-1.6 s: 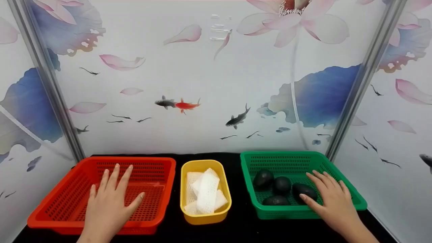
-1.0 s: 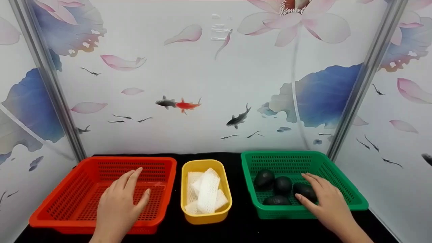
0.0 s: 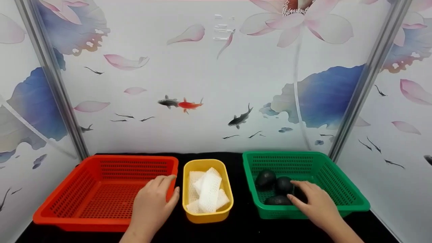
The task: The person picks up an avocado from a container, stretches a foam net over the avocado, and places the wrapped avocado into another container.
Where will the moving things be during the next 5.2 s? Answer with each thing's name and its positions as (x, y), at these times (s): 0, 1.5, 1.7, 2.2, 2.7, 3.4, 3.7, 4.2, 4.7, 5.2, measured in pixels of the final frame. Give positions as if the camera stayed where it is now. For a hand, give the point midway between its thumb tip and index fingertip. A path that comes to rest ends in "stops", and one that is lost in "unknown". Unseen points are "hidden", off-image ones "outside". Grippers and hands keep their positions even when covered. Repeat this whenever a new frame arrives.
left hand: (181, 182) (208, 202) (209, 202) (209, 204) (207, 205) (208, 203) (208, 202) (208, 200) (206, 195) (203, 194)
right hand: (289, 188) (286, 195) (286, 195) (284, 196) (283, 198) (280, 200) (279, 200) (277, 200) stops

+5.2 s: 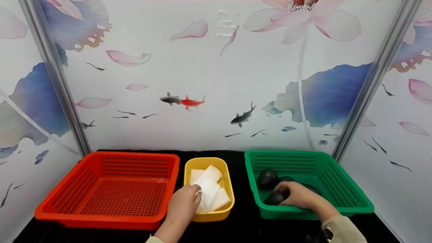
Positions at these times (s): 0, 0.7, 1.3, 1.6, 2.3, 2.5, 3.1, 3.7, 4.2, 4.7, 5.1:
dark avocado: (275, 198) (278, 193) (277, 182) (276, 181) (273, 184) (271, 183) (263, 194) (256, 206) (253, 209) (252, 212) (251, 214)
white foam net sleeve: (207, 192) (207, 196) (203, 200) (201, 200) (208, 198) (211, 199) (212, 198) (214, 199) (217, 201) stops
left hand: (204, 193) (200, 194) (195, 190) (193, 189) (194, 194) (196, 194) (203, 194) (204, 194) (208, 195) stops
right hand: (278, 198) (279, 192) (280, 180) (279, 180) (275, 182) (274, 183) (266, 191) (258, 202) (256, 205) (255, 207) (254, 210)

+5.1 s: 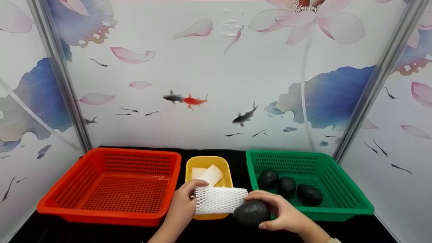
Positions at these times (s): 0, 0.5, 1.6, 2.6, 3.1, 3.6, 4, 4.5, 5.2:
dark avocado: (252, 213) (254, 209) (254, 208) (250, 210) (250, 210) (256, 200) (258, 192) (258, 194) (257, 195)
white foam net sleeve: (221, 200) (224, 196) (225, 193) (221, 190) (221, 190) (214, 187) (213, 187) (220, 189) (225, 190)
left hand: (209, 191) (202, 187) (208, 193) (210, 192) (211, 192) (204, 183) (203, 181) (208, 188) (212, 189)
right hand: (255, 208) (257, 205) (257, 204) (253, 205) (253, 204) (261, 194) (264, 189) (262, 191) (260, 192)

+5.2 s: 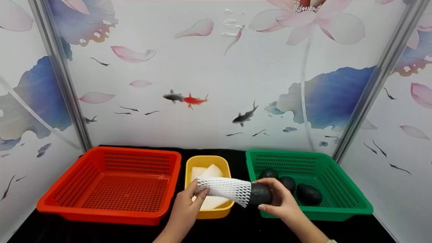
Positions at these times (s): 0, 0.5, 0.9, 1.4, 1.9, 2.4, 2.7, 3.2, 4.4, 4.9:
dark avocado: (257, 194) (256, 196) (254, 199) (253, 201) (251, 204) (248, 203) (247, 204) (245, 202) (236, 204) (235, 204)
white foam net sleeve: (225, 189) (228, 190) (230, 192) (230, 192) (229, 191) (231, 186) (230, 184) (226, 183) (219, 179) (218, 178)
left hand: (212, 188) (215, 189) (216, 189) (216, 188) (216, 184) (212, 178) (217, 180) (230, 185) (224, 180) (224, 180)
right hand: (260, 191) (259, 191) (255, 191) (255, 196) (254, 201) (255, 201) (255, 201) (251, 200) (247, 200) (246, 201)

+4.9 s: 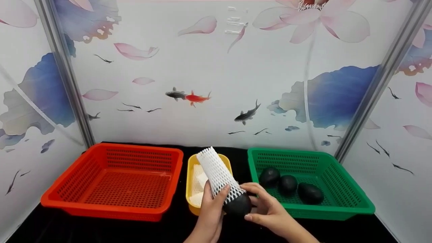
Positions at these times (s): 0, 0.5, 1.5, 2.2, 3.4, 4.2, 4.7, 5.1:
dark avocado: (236, 202) (234, 201) (233, 199) (231, 200) (230, 196) (226, 190) (224, 186) (224, 184)

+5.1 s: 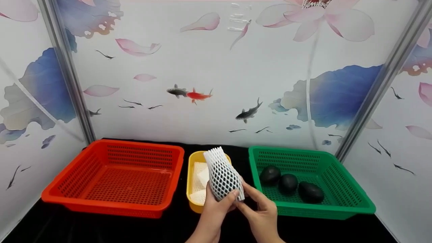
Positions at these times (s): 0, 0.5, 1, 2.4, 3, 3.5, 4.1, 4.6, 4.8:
dark avocado: (225, 182) (226, 181) (227, 180) (221, 180) (217, 183) (201, 178) (179, 171) (167, 169) (162, 167)
white foam net sleeve: (223, 176) (224, 176) (225, 176) (221, 178) (217, 183) (201, 177) (178, 170) (167, 168) (162, 166)
left hand: (229, 181) (231, 181) (232, 180) (224, 181) (219, 182) (205, 178) (184, 171) (172, 169) (167, 168)
right hand: (242, 192) (243, 191) (244, 190) (239, 194) (235, 198) (236, 204) (256, 200) (271, 194) (273, 193)

